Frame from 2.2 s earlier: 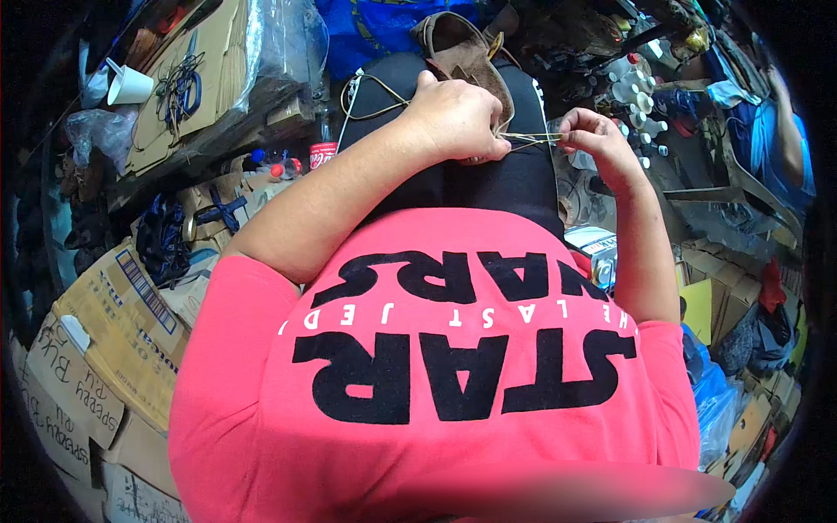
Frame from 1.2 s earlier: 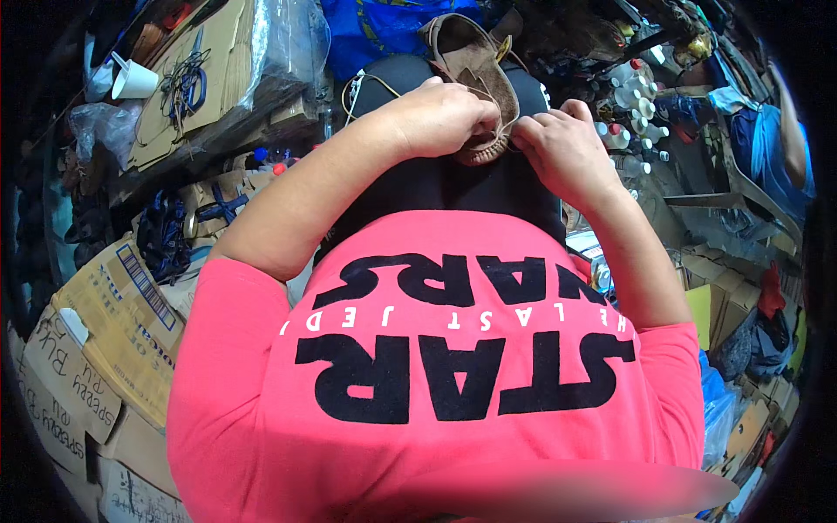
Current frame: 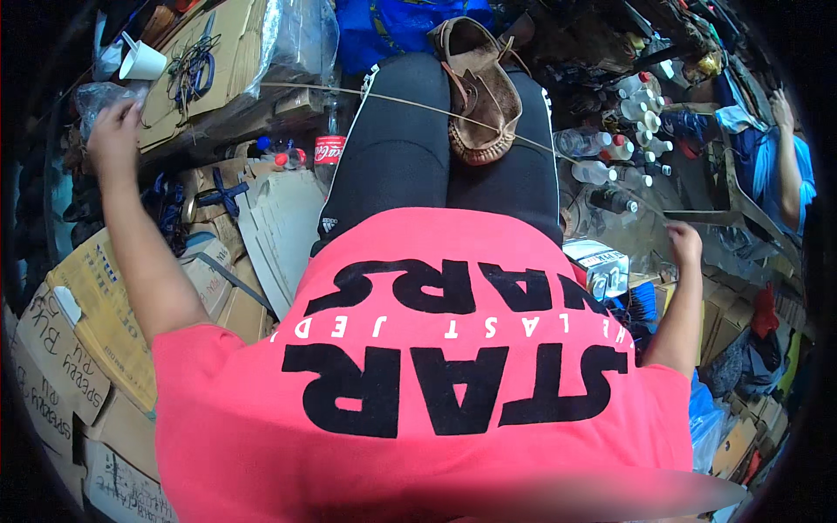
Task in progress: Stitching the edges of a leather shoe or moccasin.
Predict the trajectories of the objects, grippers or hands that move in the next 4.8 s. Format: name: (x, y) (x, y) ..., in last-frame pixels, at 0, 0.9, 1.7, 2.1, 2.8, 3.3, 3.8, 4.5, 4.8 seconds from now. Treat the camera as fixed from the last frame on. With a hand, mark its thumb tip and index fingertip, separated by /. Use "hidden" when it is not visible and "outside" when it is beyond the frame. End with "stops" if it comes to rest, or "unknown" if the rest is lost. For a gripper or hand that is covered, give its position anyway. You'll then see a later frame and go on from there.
tan stitching thread: (504, 135) (510, 134) (499, 140) (497, 132) (504, 132) (521, 143) (516, 131) stops
left hand: (153, 101)/(148, 95) (494, 131)/(499, 124) (482, 126)/(493, 108) (392, 81)/(386, 90) (410, 47)/(413, 54) (509, 122)/(498, 105) (503, 116)/(509, 113) (499, 122)/(509, 117) (493, 129)/(512, 122)
right hand: (659, 219)/(660, 212) (523, 143)/(520, 134) (511, 142)/(506, 134) (655, 165)/(641, 157) (624, 148)/(622, 132) (530, 152)/(552, 153) (547, 144)/(538, 133) (540, 138)/(522, 126) (539, 137)/(523, 127)

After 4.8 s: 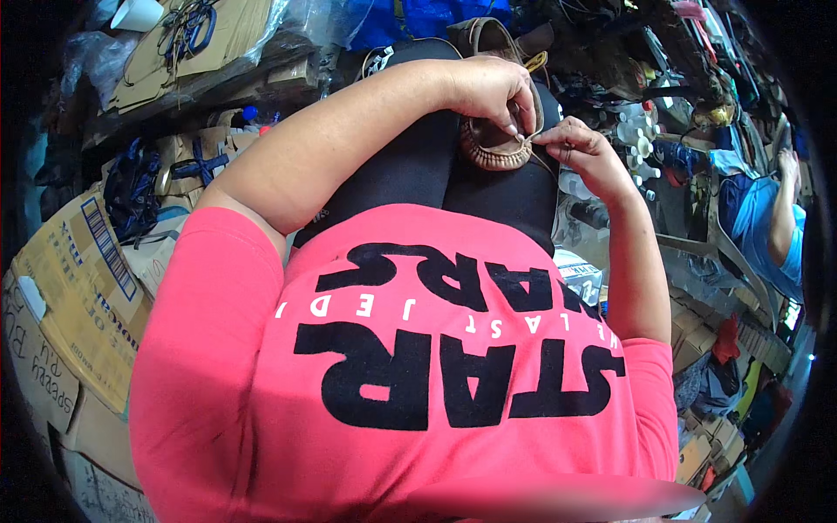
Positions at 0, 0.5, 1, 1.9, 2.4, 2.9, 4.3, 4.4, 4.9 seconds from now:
tan stitching thread: (527, 141) (518, 140) (492, 134) (514, 142) (515, 143) (514, 142) (535, 148) (530, 148) (506, 142)
left hand: (507, 137)/(527, 134) (499, 130)/(512, 115) (424, 102)/(451, 98) (478, 131)/(492, 129) (482, 135)/(494, 133) (480, 138)/(492, 131) (499, 145)/(498, 139) (495, 145)/(496, 139) (375, 120)/(392, 117)
right hand: (550, 153)/(536, 141) (531, 155)/(528, 141) (534, 177)/(521, 150) (549, 158)/(526, 143) (549, 165)/(525, 143) (535, 162)/(525, 138) (573, 133)/(578, 124) (556, 149)/(562, 142) (582, 171)/(580, 163)

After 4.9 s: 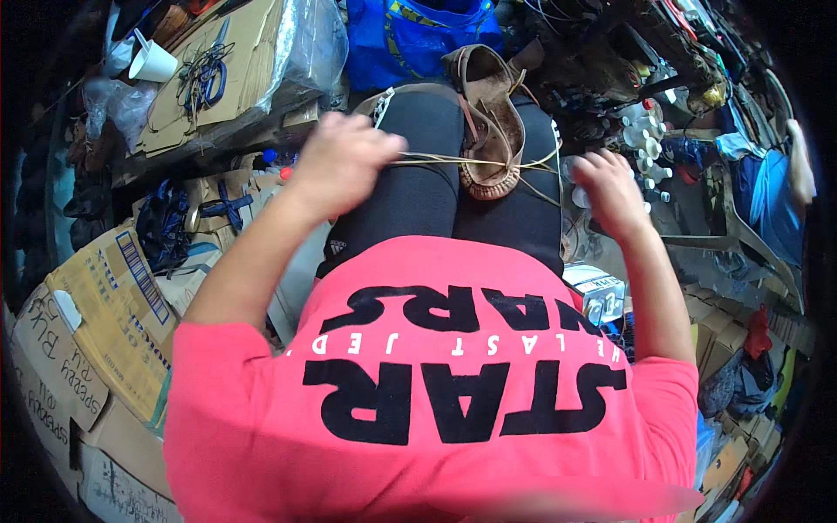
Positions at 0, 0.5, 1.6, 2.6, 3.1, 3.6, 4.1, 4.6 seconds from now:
tan stitching thread: (504, 163) (528, 166) (507, 161) (521, 161) (506, 162) (498, 167) (507, 164) (508, 161)
left hand: (378, 156)/(393, 152) (505, 156)/(507, 145) (243, 92)/(242, 81) (507, 156)/(509, 147) (499, 160)/(515, 156) (471, 119)/(476, 113) (390, 64)/(379, 110) (297, 55)/(321, 74)
right hand: (585, 182)/(581, 175) (561, 119)/(539, 115) (611, 212)/(609, 201) (541, 167)/(532, 156) (536, 178)/(526, 166) (524, 176)/(515, 168) (625, 201)/(619, 201) (654, 207)/(658, 189)

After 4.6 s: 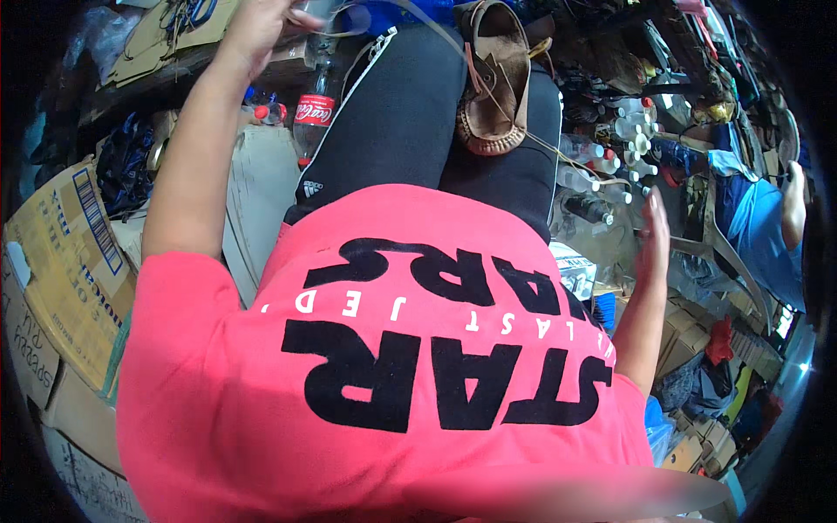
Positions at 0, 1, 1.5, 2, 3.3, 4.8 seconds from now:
tan stitching thread: (510, 122) (511, 115) (534, 113) (535, 147) (512, 123) (509, 121)
left hand: outside/(324, 2) (478, 42)/(458, 23) (524, 104)/(538, 89) (524, 120)/(519, 94) (515, 114)/(528, 121) (504, 123)/(525, 121)
right hand: (644, 198)/(649, 182) (523, 127)/(535, 137) (529, 117)/(550, 117) (559, 168)/(573, 184) (540, 142)/(542, 134) (531, 137)/(529, 126)

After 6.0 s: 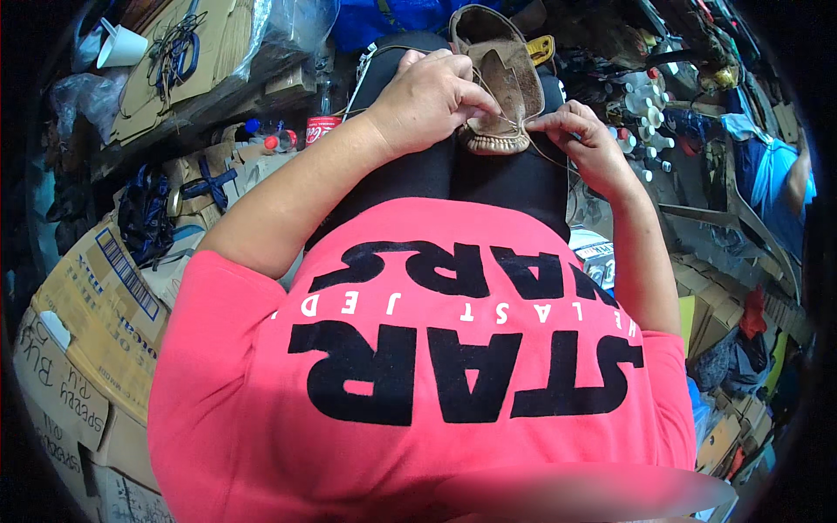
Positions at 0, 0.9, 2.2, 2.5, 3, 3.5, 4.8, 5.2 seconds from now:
left hand: (477, 113)/(492, 110) (478, 120)/(493, 117) (488, 124)/(492, 122) (484, 121)/(482, 116) (497, 127)/(493, 122) (399, 109)/(414, 105) (513, 124)/(520, 110) (509, 127)/(522, 125)
right hand: (558, 141)/(531, 124) (557, 149)/(529, 127) (538, 142)/(543, 136) (555, 154)/(560, 151) (579, 112)/(584, 104) (587, 155)/(582, 150) (553, 131)/(544, 119) (542, 143)/(536, 132)

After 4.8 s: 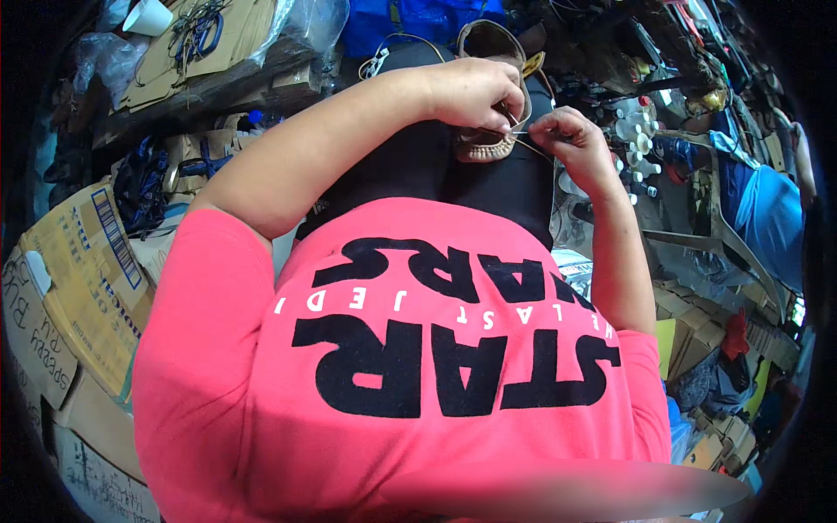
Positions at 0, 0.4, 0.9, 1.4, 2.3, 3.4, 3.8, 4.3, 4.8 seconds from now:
tan stitching thread: (521, 137) (508, 136) (500, 145) (501, 138) (508, 137) (536, 164) (530, 155) (530, 159) (520, 154)
left hand: (504, 132)/(511, 120) (500, 135)/(512, 134) (490, 142)/(508, 140) (399, 139)/(401, 123) (460, 56)/(461, 51) (524, 134)/(517, 121) (516, 131)/(524, 130) (514, 134)/(525, 133) (504, 141)/(521, 137)
right hand: (541, 143)/(533, 130) (530, 153)/(524, 142) (531, 155)/(516, 150) (670, 190)/(659, 195) (619, 174)/(613, 162) (562, 188)/(578, 207) (561, 172)/(549, 155) (559, 164)/(542, 146) (546, 160)/(529, 147)

